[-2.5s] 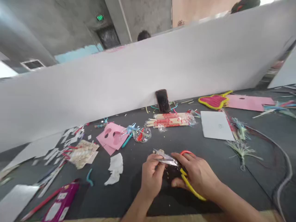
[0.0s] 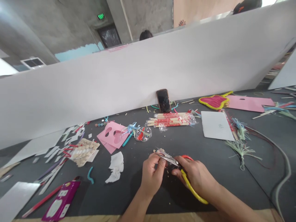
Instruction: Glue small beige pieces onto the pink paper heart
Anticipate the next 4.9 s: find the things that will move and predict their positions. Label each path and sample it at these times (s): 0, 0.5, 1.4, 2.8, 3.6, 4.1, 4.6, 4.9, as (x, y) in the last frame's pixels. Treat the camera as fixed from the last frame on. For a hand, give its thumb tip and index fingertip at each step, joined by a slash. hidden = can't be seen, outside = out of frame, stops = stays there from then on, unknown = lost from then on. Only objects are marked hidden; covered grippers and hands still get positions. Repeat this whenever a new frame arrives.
left hand: (164, 157)/(168, 164) (165, 157)/(169, 161) (162, 155)/(166, 161) (161, 153)/(165, 159) (167, 159)/(168, 171) (165, 156)/(168, 167) stops
right hand: (173, 168)/(174, 163) (172, 182)/(172, 157) (172, 175)/(172, 155) (173, 174)/(174, 154) (173, 177)/(172, 162) (174, 170)/(175, 167) (172, 177)/(173, 156) (173, 173)/(174, 162)

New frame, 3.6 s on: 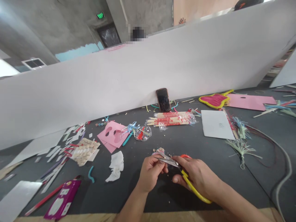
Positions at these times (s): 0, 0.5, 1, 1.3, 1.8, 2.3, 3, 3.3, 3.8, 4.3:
scissors with red and yellow handles: (182, 168) (180, 169) (180, 167) (180, 168) (180, 166) (196, 147) (194, 149) (198, 151) stops
thin beige wooden stick: (161, 160) (161, 158) (160, 159) (160, 158) (161, 160) (163, 151) (170, 158) (175, 162) (174, 163) (161, 150)
left hand: (166, 158)/(167, 170) (164, 155)/(167, 166) (165, 156)/(168, 166) (165, 156)/(167, 168) (165, 157)/(168, 166) (163, 152)/(165, 153) (169, 158)/(172, 160) (173, 161)/(174, 165) (173, 161)/(174, 166) (160, 151)/(162, 153)
right hand: (172, 176)/(172, 161) (173, 169)/(174, 166) (171, 176)/(173, 156) (172, 172)/(174, 161) (171, 180)/(172, 156) (193, 150)/(194, 137) (188, 152)/(188, 151) (176, 161)/(180, 170) (176, 160)/(179, 171) (197, 156)/(195, 144)

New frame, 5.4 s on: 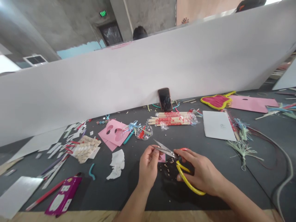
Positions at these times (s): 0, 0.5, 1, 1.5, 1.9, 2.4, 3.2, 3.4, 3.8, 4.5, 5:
thin beige wooden stick: (156, 148) (157, 151) (158, 151) (158, 155) stops
left hand: (157, 148)/(161, 151) (161, 150)/(164, 154) (160, 149)/(164, 156) (161, 152)/(165, 159) (163, 152)/(166, 158) (162, 153)/(166, 160) (164, 153)/(167, 157) (163, 153)/(167, 158) (163, 153)/(166, 158) (164, 154)/(165, 156) (163, 152)/(166, 155)
right hand: (180, 175)/(174, 151) (178, 171)/(172, 152) (177, 171)/(171, 153) (174, 179)/(171, 152) (178, 169)/(172, 152) (174, 174)/(172, 154) (175, 170)/(172, 157) (175, 173)/(172, 155) (173, 182)/(171, 156) (175, 185)/(174, 153) (175, 178)/(172, 156)

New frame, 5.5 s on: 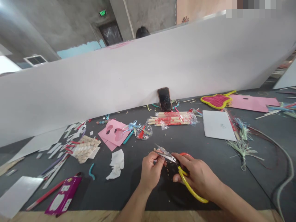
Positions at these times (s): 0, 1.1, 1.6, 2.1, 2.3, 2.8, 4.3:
scissors with red and yellow handles: (179, 166) (181, 168) (181, 168) (181, 167) (184, 162) (185, 155) (188, 173)
thin beige wooden stick: (160, 156) (162, 160) (162, 157) (162, 157) (162, 152) (152, 148) (178, 187)
left hand: (164, 154)/(167, 159) (166, 158)/(167, 165) (167, 156)/(169, 164) (166, 155)/(168, 165) (165, 152)/(167, 160) (150, 148)/(154, 149) (182, 191)/(183, 204)
right hand: (173, 175)/(171, 155) (173, 180)/(171, 157) (175, 172)/(172, 160) (175, 173)/(171, 158) (177, 171)/(175, 151) (184, 162)/(180, 146) (190, 179)/(186, 159)

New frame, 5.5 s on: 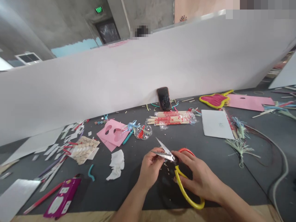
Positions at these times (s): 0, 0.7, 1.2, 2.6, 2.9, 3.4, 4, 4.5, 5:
left hand: (166, 153)/(167, 155) (165, 154)/(168, 158) (163, 154)/(167, 157) (163, 156)/(166, 158) (163, 157)/(166, 158) (164, 157)/(167, 157) (164, 157)/(167, 160) (164, 157)/(167, 158) (163, 157)/(167, 161)
right hand: (180, 174)/(171, 152) (175, 173)/(170, 152) (175, 173)/(170, 153) (171, 180)/(171, 155) (173, 174)/(171, 156) (174, 172)/(171, 158) (172, 177)/(171, 156) (173, 171)/(172, 156) (170, 179)/(171, 155)

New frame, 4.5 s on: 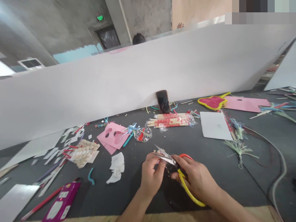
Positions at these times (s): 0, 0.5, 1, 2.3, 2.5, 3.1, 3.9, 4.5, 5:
right hand: (172, 173)/(172, 158) (170, 181)/(171, 157) (172, 174)/(172, 161) (172, 175)/(172, 162) (173, 174)/(172, 162) (171, 183)/(171, 156) (173, 174)/(173, 161) (171, 180)/(172, 157) (173, 174)/(172, 162)

